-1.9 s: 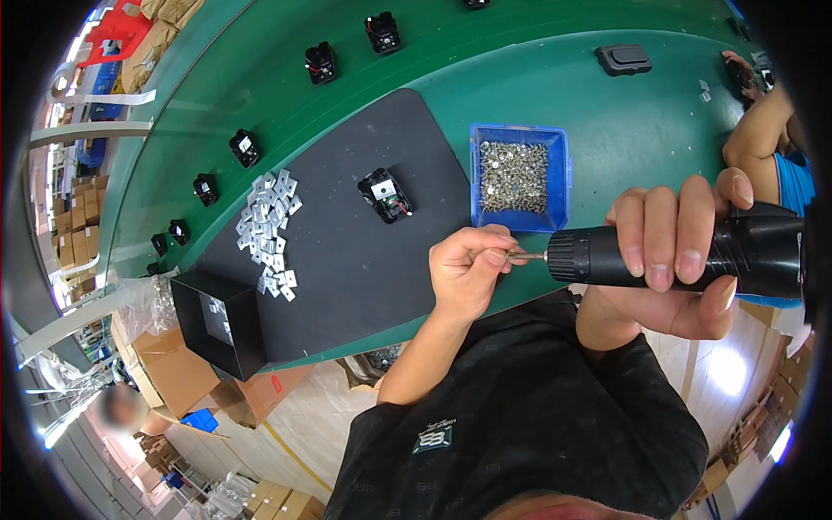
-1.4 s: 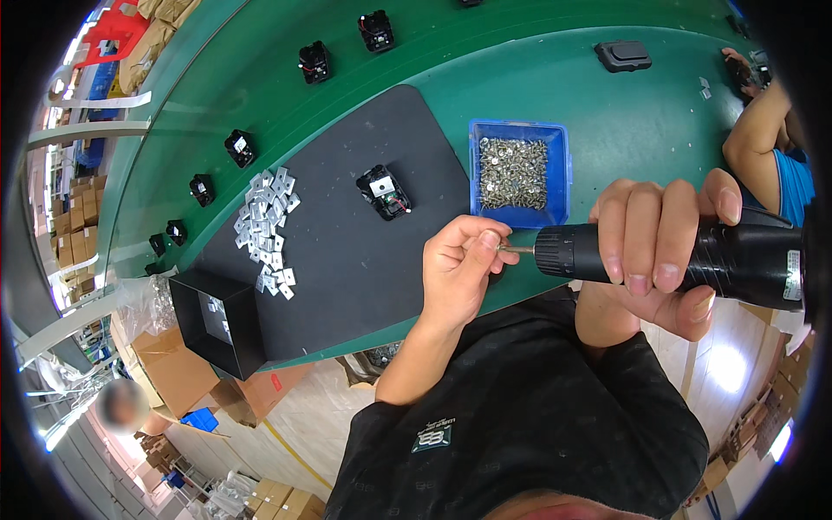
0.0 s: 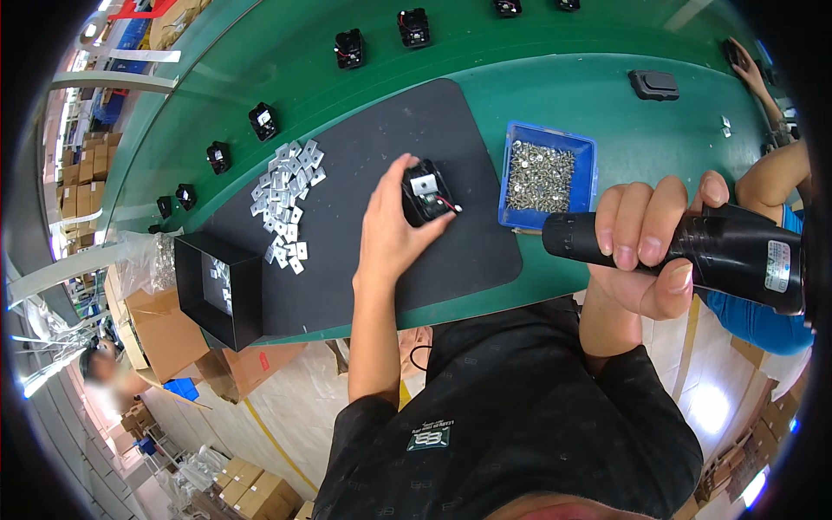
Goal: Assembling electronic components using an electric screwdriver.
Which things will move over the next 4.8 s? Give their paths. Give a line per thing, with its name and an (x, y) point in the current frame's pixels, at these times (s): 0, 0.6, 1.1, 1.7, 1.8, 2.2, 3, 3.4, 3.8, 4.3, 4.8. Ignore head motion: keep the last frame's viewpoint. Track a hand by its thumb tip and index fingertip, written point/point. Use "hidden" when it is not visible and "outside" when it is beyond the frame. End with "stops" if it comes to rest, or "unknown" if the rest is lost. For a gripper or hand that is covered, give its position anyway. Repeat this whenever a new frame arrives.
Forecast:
black electric screwdriver: (676, 247) (660, 235) (660, 237) (735, 242) (727, 241) (714, 264) (708, 248) (707, 257) (700, 263) (695, 264) (664, 203)
black plastic electronics housing: (426, 192) (499, 239) (502, 236) (426, 156) (367, 113) (253, 81) stops
black plastic electronics housing: (350, 49) (350, 49) (350, 49) (350, 49) (350, 49) (350, 49) (388, 183) (413, 202) stops
small square metal plate: hidden hidden hidden hidden hidden hidden hidden hidden (301, 187) (408, 198) (414, 201)
left hand: (448, 218)/(408, 155) (512, 273)/(492, 194) (513, 265)/(498, 196) (439, 186)/(410, 126) (390, 133)/(352, 89) (341, 58)/(305, 54) (415, 194)/(381, 191) (383, 210)/(368, 211) (306, 188)/(297, 181) (400, 208)/(397, 202) (413, 210)/(401, 204)
right hand: (681, 314)/(711, 168) (636, 244)/(668, 146) (620, 271)/(638, 201) (768, 297)/(791, 188) (743, 269)/(759, 178) (696, 269)/(719, 210) (698, 257)/(716, 193) (696, 267)/(716, 204) (686, 277)/(708, 214) (679, 283)/(702, 210) (629, 195)/(654, 149)

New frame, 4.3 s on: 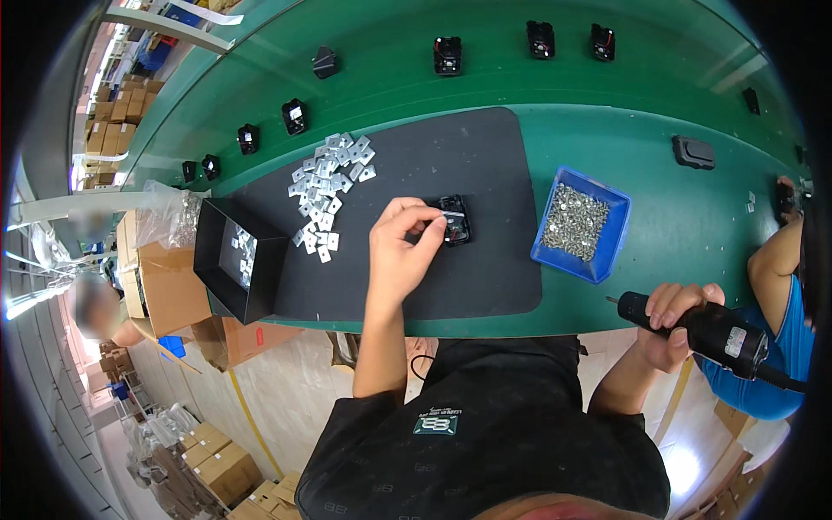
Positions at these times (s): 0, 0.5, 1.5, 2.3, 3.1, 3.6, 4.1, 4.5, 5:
black electric screwdriver: (695, 326) (680, 268) (666, 243) (696, 278) (706, 320) (698, 336) (695, 339) (696, 338) (690, 322)
black plastic electronics housing: (452, 220) (452, 220) (455, 226) (469, 226) (469, 226) (469, 226) (469, 226) (469, 226) (454, 225)
small square metal plate: (451, 214) (456, 219) (456, 224) (468, 223) (468, 223) (468, 223) (468, 223) (468, 223) (454, 221)
small silver screw: hidden hidden hidden hidden (584, 275) (559, 280) (560, 277) (575, 278) (567, 286)
left hand: (440, 222)/(437, 216) (450, 226)/(441, 218) (449, 227)/(445, 202) (426, 216)/(427, 197) (567, 288)/(583, 274) (542, 284)/(567, 266) (547, 282)/(573, 267) (558, 316)/(559, 249) (451, 231)/(443, 195)
right hand: (678, 340)/(711, 280) (651, 256)/(682, 218) (629, 235)/(653, 193) (703, 280)/(722, 218) (725, 362)/(756, 298) (720, 389)/(754, 321) (699, 403)/(752, 330) (688, 408)/(747, 345) (693, 382)/(735, 302)

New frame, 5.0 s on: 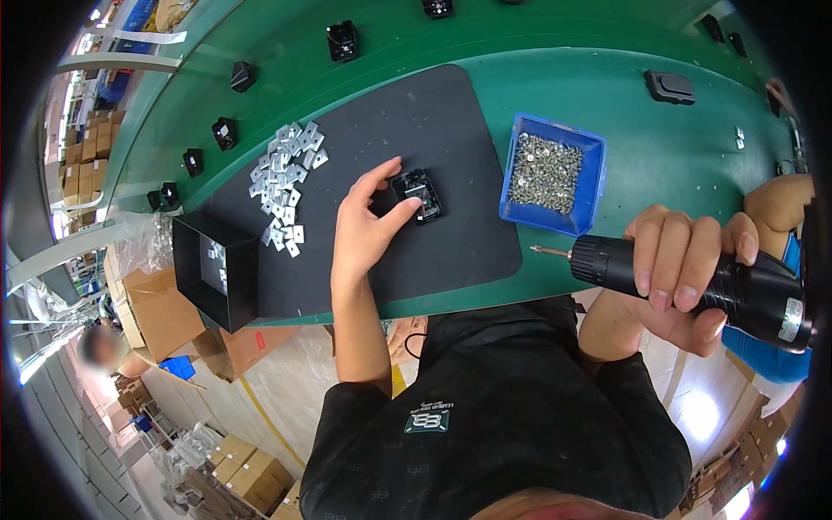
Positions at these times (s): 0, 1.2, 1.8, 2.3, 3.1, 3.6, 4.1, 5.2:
black electric screwdriver: (692, 279) (661, 272) (655, 268) (646, 267) (724, 262) (718, 248) (708, 251) (704, 266)
black plastic electronics housing: (416, 196) (486, 243) (496, 245) (492, 242) (350, 48) (300, 79) stops
black plastic electronics housing: (342, 40) (342, 40) (342, 40) (342, 40) (342, 40) (278, 64) (376, 211) (395, 214)
small square metal plate: (416, 192) (485, 233) (496, 235) (494, 232) (365, 53) hidden hidden hidden
small silver screw: (536, 248) (486, 235) (493, 236) hidden hidden hidden hidden hidden
left hand: (414, 203)/(400, 167) (495, 270)/(481, 199) (499, 272)/(493, 203) (503, 266)/(495, 200) (380, 73)/(355, 25) (308, 56)/(289, 54) (401, 198)/(369, 185) (366, 200)/(357, 193)
right hand: (702, 354)/(745, 252) (656, 338)/(709, 208) (651, 322)/(690, 191) (618, 308)/(646, 254) (727, 286)/(748, 216) (719, 264)/(738, 202) (709, 268)/(728, 202) (705, 292)/(727, 219)

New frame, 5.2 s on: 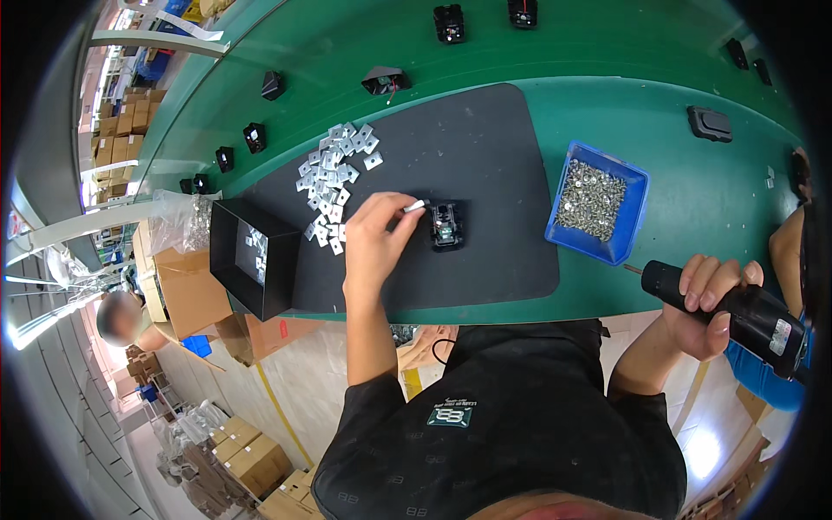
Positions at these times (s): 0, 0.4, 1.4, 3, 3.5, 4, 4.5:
black plastic electronics housing: (446, 225) (446, 225) (450, 241) (449, 226) (456, 226) stops
small square metal plate: (415, 207) (423, 213) (442, 233) (444, 223) (458, 228) stops
left hand: (415, 208)/(407, 201) (424, 219)/(418, 210) (444, 244)/(440, 234) (437, 224)/(434, 220) (450, 233)/(443, 202) (453, 229)/(448, 208) (477, 208)/(482, 190)
right hand: (722, 330)/(749, 263) (717, 335)/(747, 267) (718, 341)/(748, 273) stops

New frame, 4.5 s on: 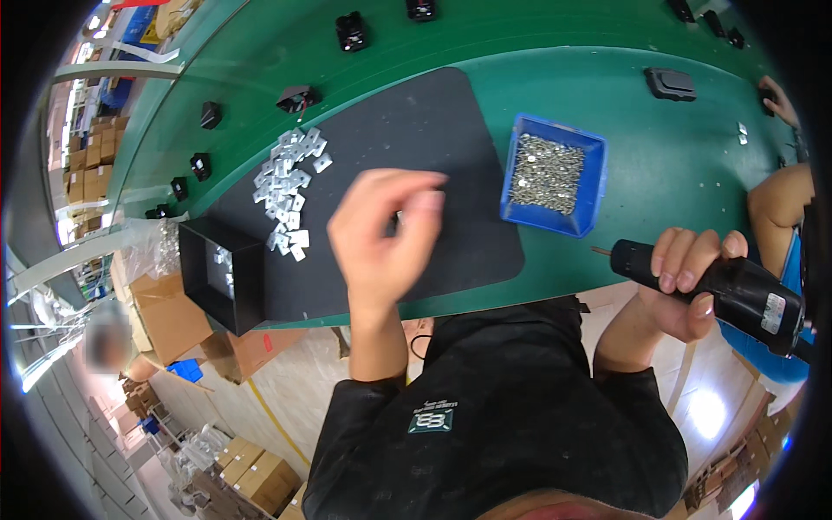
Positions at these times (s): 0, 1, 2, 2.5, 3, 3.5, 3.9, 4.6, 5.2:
black electric screwdriver: (712, 282) (726, 308) (699, 292) (668, 278) (603, 276) (598, 270) (599, 269) (601, 272) (606, 272)
black plastic electronics housing: (410, 224) (408, 221) (408, 221) (422, 224) (477, 256) (483, 259) stops
small square metal plate: (411, 218) (408, 217) (408, 217) (420, 218) (473, 248) (480, 251) stops
small silver screw: hidden (555, 245) (543, 251) (501, 257) (449, 257) (453, 257) stops
left hand: (422, 196)/(423, 176) (550, 249)/(559, 238) (527, 278)/(504, 206) (435, 254)/(408, 189) (489, 284)/(467, 208) (492, 285)/(478, 219) (491, 287)/(478, 216) (492, 287)/(481, 210) (494, 290)/(482, 210)
right hand: (706, 317)/(734, 234) (746, 389)/(790, 315) (718, 353)/(765, 259) (697, 331)/(732, 224) (611, 339)/(659, 218) (603, 337)/(650, 216) (605, 330)/(649, 208) (610, 334)/(655, 215) (621, 328)/(664, 212)

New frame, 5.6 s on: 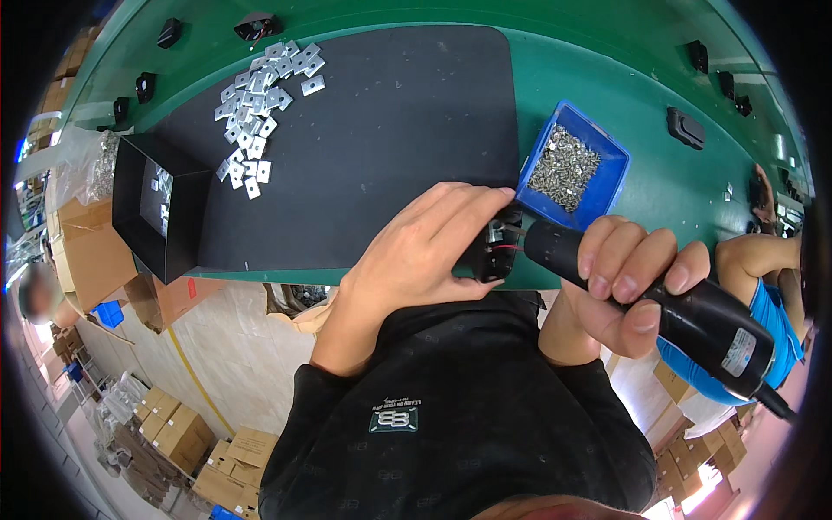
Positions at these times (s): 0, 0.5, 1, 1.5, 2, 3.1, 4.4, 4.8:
black electric screwdriver: (650, 286) (674, 286) (685, 278) (696, 273) (692, 283) (642, 270) (669, 296) (671, 296)
black plastic electronics housing: (497, 244) (494, 233) (471, 198) (469, 199) (472, 199) hidden (485, 214) (485, 214)
small square metal plate: (495, 231) (496, 221) (472, 191) (472, 194) (469, 190) hidden hidden hidden
small silver screw: (509, 225) (521, 218) (547, 220) (577, 214) hidden hidden (520, 247) (521, 249)
left hand: (492, 275)/(509, 194) (490, 264)/(508, 187) (455, 226)/(468, 147) (458, 191)/(473, 166) (469, 232)/(474, 201) unknown
right hand: (651, 339)/(689, 270) (684, 345)/(730, 278) (691, 332)/(738, 248) (701, 304)/(740, 233) (690, 324)/(733, 245) (622, 298)/(663, 211) (682, 349)/(728, 270) (682, 351)/(727, 268)

